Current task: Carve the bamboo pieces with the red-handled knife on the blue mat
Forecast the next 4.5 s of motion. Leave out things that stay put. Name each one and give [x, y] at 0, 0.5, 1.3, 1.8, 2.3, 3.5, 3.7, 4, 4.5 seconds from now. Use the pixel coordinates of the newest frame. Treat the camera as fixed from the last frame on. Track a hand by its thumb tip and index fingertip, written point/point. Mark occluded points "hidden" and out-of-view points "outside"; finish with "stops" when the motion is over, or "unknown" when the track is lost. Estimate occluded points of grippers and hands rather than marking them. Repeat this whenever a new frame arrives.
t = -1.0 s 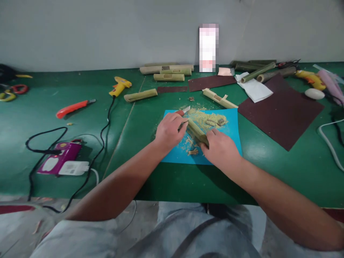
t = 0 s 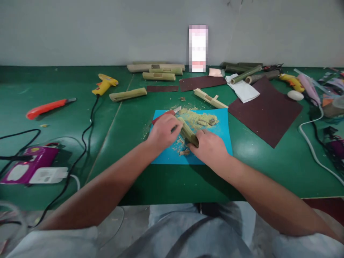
small thin dark blade: [175, 129] [175, 131] [177, 132] [182, 146] [186, 149] [170, 124] [178, 138] [172, 126] [175, 132]
left hand: [184, 128]/[183, 133] [185, 129]/[185, 134] [187, 131]/[185, 136] [189, 137]/[185, 142] [189, 136]/[186, 141] [182, 127]/[180, 133] [186, 132]/[183, 138] [183, 128]/[182, 134] [183, 131]/[181, 136]

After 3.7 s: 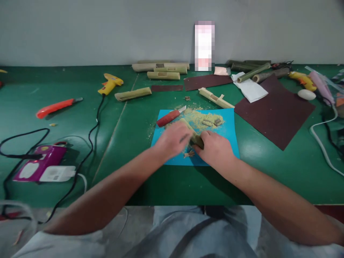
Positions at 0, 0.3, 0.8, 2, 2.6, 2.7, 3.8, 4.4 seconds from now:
small thin dark blade: [184, 138] [178, 126] [181, 133] [186, 145] [185, 143] [186, 147] [184, 135] [190, 151]
left hand: [192, 133]/[189, 138] [189, 129]/[187, 135] [189, 131]/[186, 137] [189, 132]/[189, 136] [192, 137]/[191, 140] [193, 138]/[192, 141] [197, 138]/[197, 140] [197, 141]/[195, 145]

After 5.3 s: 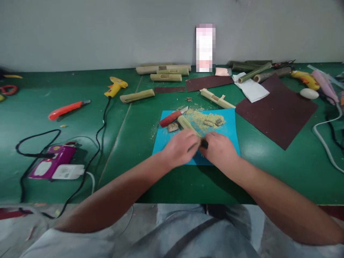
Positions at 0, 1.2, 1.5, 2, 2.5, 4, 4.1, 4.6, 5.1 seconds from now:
small thin dark blade: [192, 148] [182, 134] [179, 129] [189, 143] [184, 135] [172, 125] [181, 135] [186, 142] [180, 132]
left hand: [199, 141]/[197, 146] [189, 129]/[190, 131] [185, 126]/[186, 127] [197, 139]/[195, 142] [194, 134]/[191, 140] [181, 124]/[181, 128] [188, 130]/[188, 133] [193, 135]/[193, 136] [191, 132]/[190, 136]

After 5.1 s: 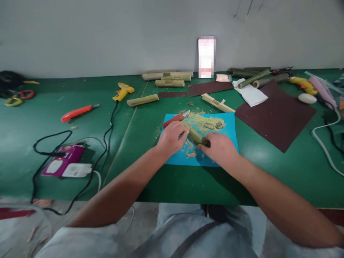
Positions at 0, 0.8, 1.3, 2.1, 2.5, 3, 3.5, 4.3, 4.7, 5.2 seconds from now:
green bamboo tube: [196, 137] [196, 138] [198, 140] [197, 141] [195, 139] [195, 136] [191, 129] [205, 135] [206, 138] [203, 141]
small thin dark blade: [182, 135] [188, 147] [189, 143] [187, 142] [181, 135] [180, 130] [172, 125] [187, 140] stops
left hand: [192, 134]/[191, 138] [195, 140]/[192, 144] [195, 138]/[194, 142] [194, 137]/[191, 141] [194, 136]/[191, 141] [185, 128]/[185, 129] [179, 124]/[181, 127] [201, 146]/[197, 136] [199, 142]/[197, 136] [200, 144]/[199, 139]
right hand: [200, 145]/[206, 145] [201, 146]/[207, 145] [200, 146]/[206, 145] [200, 147]/[207, 146] [200, 147]/[207, 146] [197, 145]/[203, 139] [194, 137]/[200, 137] [207, 132]/[208, 137] [209, 152]/[211, 154] [204, 145]/[202, 137]

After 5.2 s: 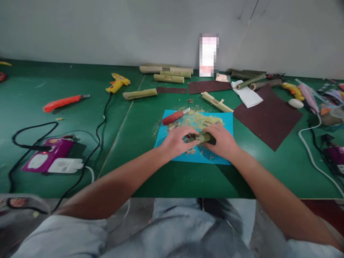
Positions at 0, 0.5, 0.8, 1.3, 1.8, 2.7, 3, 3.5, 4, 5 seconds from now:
small thin dark blade: [189, 137] [186, 134] [187, 139] [185, 143] [190, 140] [192, 140] [190, 138] [183, 142] [187, 140] [184, 146]
left hand: [200, 141]/[198, 136] [195, 135]/[196, 135] [194, 139]/[195, 140] [196, 141]/[195, 144] [196, 141]/[195, 143] [199, 141]/[195, 144] [198, 140]/[194, 143] [198, 139]/[194, 142] [197, 141]/[194, 144] [197, 141]/[196, 143]

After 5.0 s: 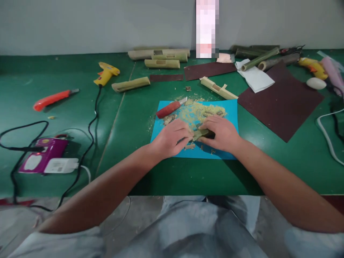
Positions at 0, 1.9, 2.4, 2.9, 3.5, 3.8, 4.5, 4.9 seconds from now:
small thin dark blade: [182, 140] hidden hidden hidden hidden hidden hidden [191, 135]
right hand: [198, 139]/[202, 132] [202, 136]/[203, 132] [201, 136]/[202, 131] [201, 136]/[202, 131] [202, 136]/[202, 131] [203, 136]/[199, 122] [202, 136]/[200, 126] [202, 135]/[204, 130]

